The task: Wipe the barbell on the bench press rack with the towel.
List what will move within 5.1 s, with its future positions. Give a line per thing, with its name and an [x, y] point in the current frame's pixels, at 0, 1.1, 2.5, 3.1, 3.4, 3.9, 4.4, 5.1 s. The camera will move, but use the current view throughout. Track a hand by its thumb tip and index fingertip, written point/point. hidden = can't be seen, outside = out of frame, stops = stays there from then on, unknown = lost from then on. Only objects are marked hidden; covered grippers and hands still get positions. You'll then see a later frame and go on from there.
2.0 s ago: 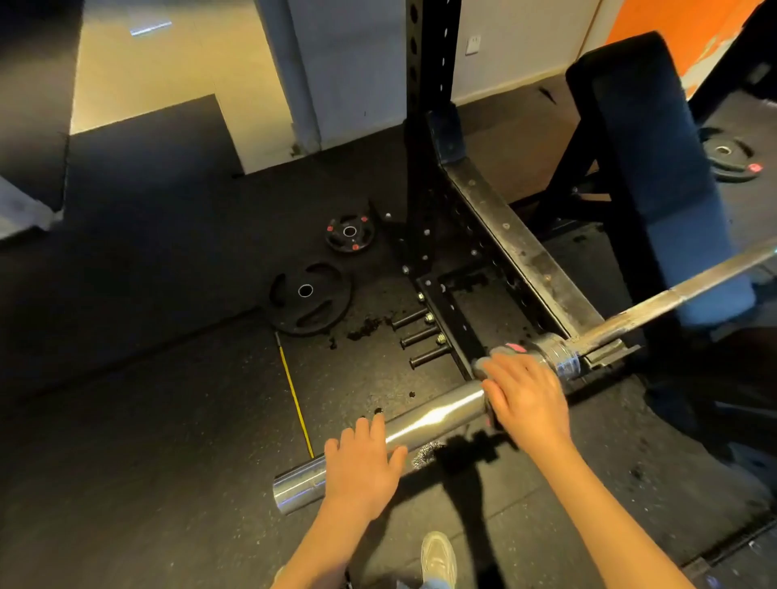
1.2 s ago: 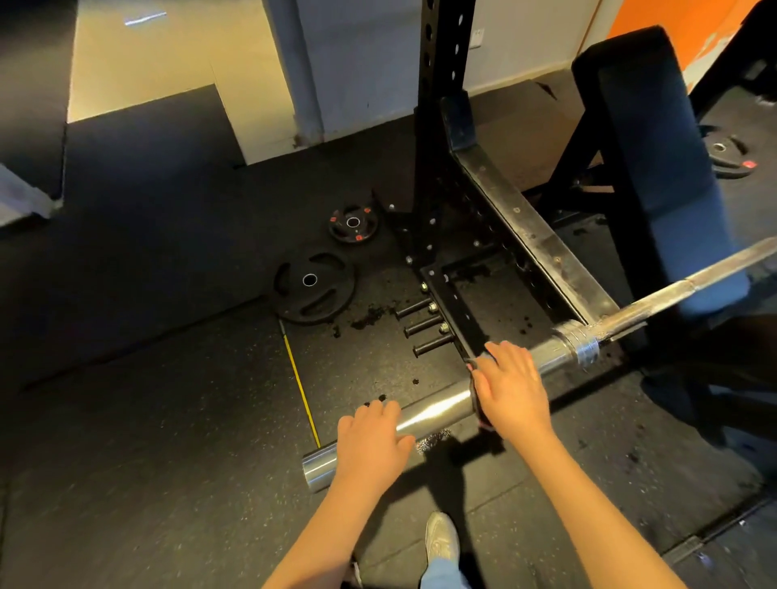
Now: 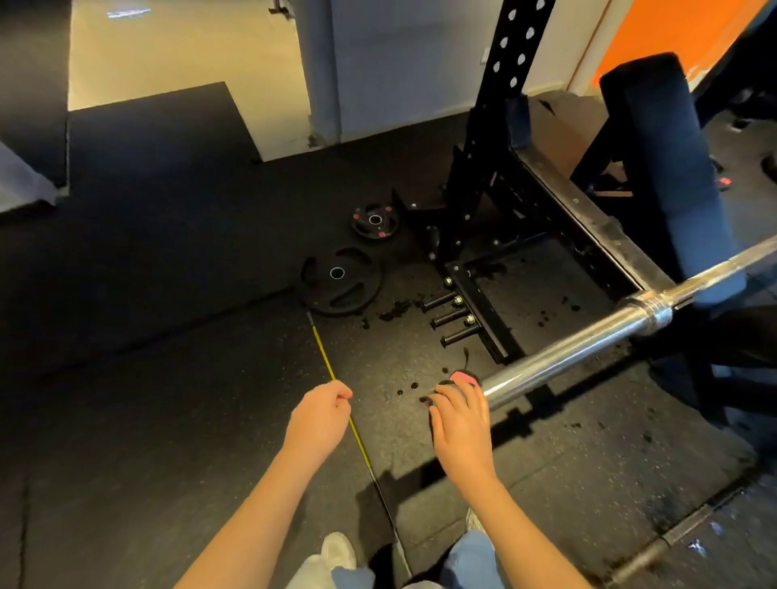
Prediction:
pink and dark grey towel: [461, 386] [415, 80] outside outside outside outside outside outside
left hand: [340, 397]/[353, 392] [315, 15]/outside outside outside outside outside outside outside
right hand: [434, 403]/[430, 403] [396, 77]/[395, 51] outside outside outside outside outside outside

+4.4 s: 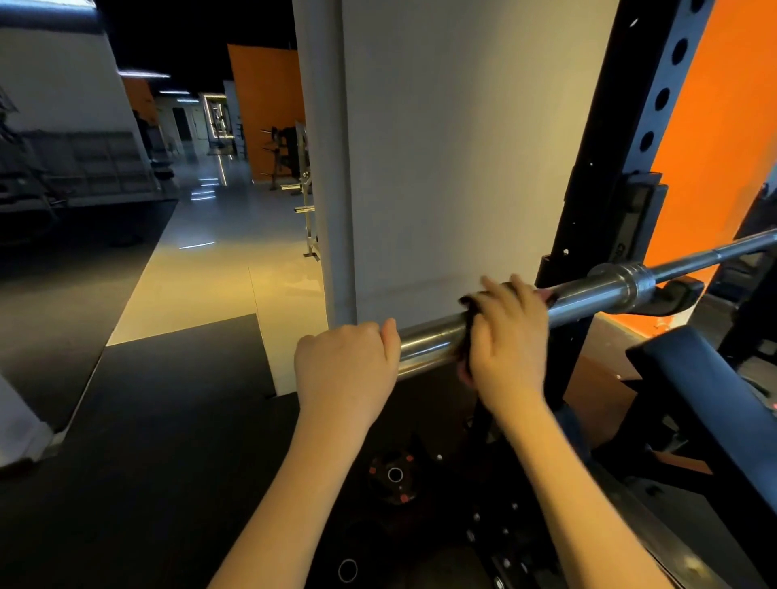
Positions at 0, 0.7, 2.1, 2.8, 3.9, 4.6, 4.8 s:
pink and dark grey towel: [478, 334] [495, 325] [577, 297] [578, 291] [549, 308] [487, 330] [477, 317]
left hand: [387, 314]/[371, 348] [393, 314]/[373, 359] [462, 348]/[449, 310] [464, 347]/[453, 307] [447, 356]/[433, 290] [398, 397]/[381, 348] [403, 376]/[366, 306]
right hand: [483, 312]/[469, 300] [485, 297]/[477, 302] [585, 284]/[571, 277] [584, 284]/[568, 274] [553, 285]/[544, 276] [484, 306]/[475, 303] [477, 302]/[470, 304]

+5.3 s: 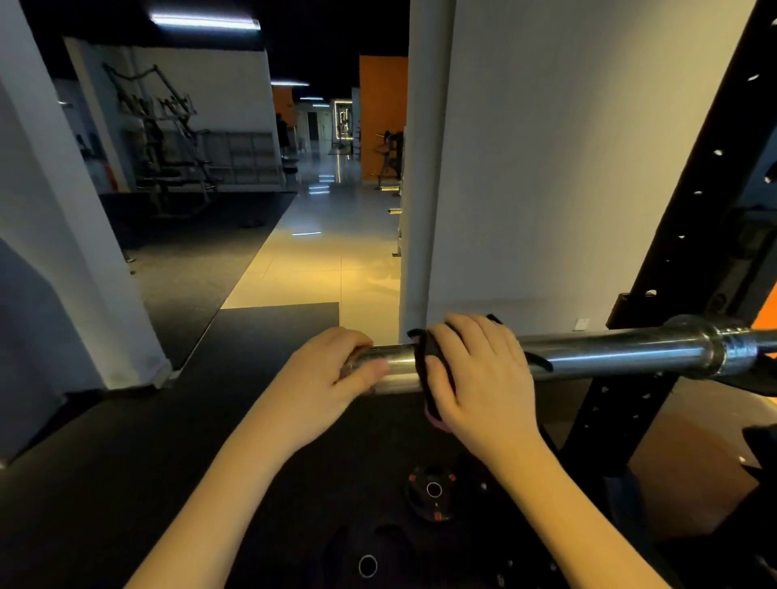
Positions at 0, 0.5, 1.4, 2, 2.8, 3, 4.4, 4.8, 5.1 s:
pink and dark grey towel: [437, 367] [431, 358] [372, 385] [413, 384] [445, 357] [462, 367] [539, 336] [573, 350] [613, 350]
left hand: [390, 364]/[384, 341] [315, 345]/[354, 325] [399, 334]/[385, 334] [442, 330]/[415, 333] [463, 323]/[432, 343] [454, 301]/[452, 283] [445, 313]/[418, 354] [444, 317]/[422, 349] [483, 341]/[478, 333]
right hand: [431, 354]/[437, 333] [416, 366]/[434, 332] [450, 381]/[449, 343] [493, 381]/[498, 346] [525, 381]/[517, 349] [499, 390]/[489, 304] [517, 354]/[517, 333] [567, 346]/[568, 315] [614, 335]/[613, 312]

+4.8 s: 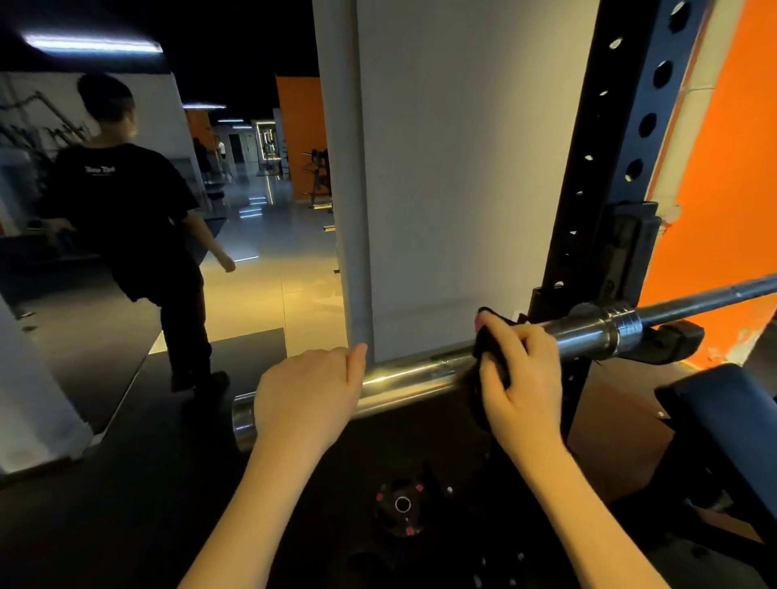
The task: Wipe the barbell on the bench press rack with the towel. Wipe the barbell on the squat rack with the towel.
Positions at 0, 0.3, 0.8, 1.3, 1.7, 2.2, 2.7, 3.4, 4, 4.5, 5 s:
pink and dark grey towel: [492, 352] [528, 346] [527, 346] [485, 353] [362, 380] [283, 378] [273, 380] [308, 341] [409, 288] [486, 280] [529, 271]
left hand: [365, 341]/[349, 375] [404, 359]/[403, 350] [414, 358]/[412, 333] [379, 368]/[394, 350] [258, 428]/[296, 381] [270, 383]/[297, 368] [252, 345]/[271, 339] [308, 290]/[323, 288] [414, 272]/[425, 272] [511, 270]/[518, 273] [558, 258]/[568, 260]
right hand: [486, 350]/[484, 320] [526, 332]/[523, 310] [521, 338]/[512, 316] [481, 340]/[480, 322] [352, 369]/[365, 345] [273, 384]/[287, 357] [271, 375]/[292, 361] [319, 323]/[331, 320] [419, 279]/[424, 275] [497, 275]/[502, 273] [541, 262]/[549, 263]

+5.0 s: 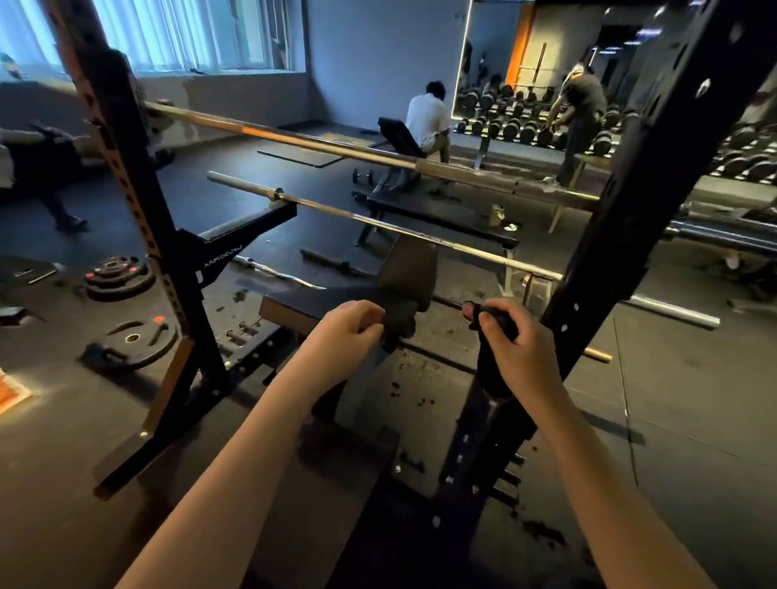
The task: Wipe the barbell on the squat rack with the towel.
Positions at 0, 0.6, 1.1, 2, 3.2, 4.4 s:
pink and dark grey towel: [492, 342] [530, 176] [510, 186] [515, 182] [574, 198] [544, 190]
steel barbell with blue end cap: [395, 160] [395, 160] [403, 179] [412, 191] [479, 201] [484, 196]
left hand: [381, 323]/[387, 309] [451, 192]/[454, 149] [461, 185]/[452, 181] [461, 175]/[451, 181] [462, 185]/[462, 189] [463, 181]/[460, 185]
right hand: [480, 315]/[480, 304] [530, 164]/[542, 155] [506, 170]/[510, 177] [517, 168]/[518, 179] [573, 194]/[581, 194] [543, 181]/[550, 188]

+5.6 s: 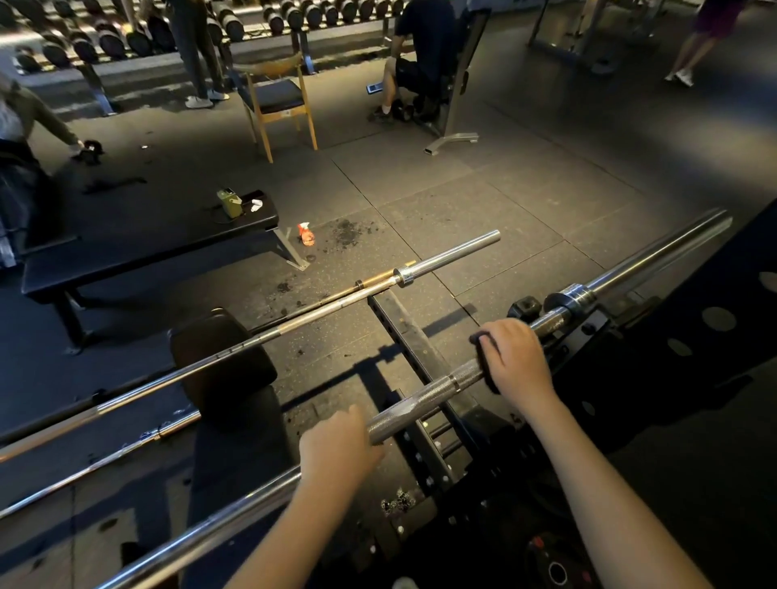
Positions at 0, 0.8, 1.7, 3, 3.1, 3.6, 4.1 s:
pink and dark grey towel: [488, 355] [475, 354] [445, 380] [454, 380] [460, 374] [443, 377] [433, 390]
left hand: [383, 433]/[367, 420] [375, 442]/[367, 441] [379, 421]/[368, 418] [373, 458]/[373, 454] [378, 455]/[372, 451] [379, 422]/[370, 415] [373, 451]/[366, 449]
right hand: [482, 335]/[479, 336] [473, 343]/[468, 339] [442, 361]/[437, 365] [453, 359]/[448, 354] [461, 351]/[455, 352] [445, 354]/[441, 357] [431, 372]/[426, 371]

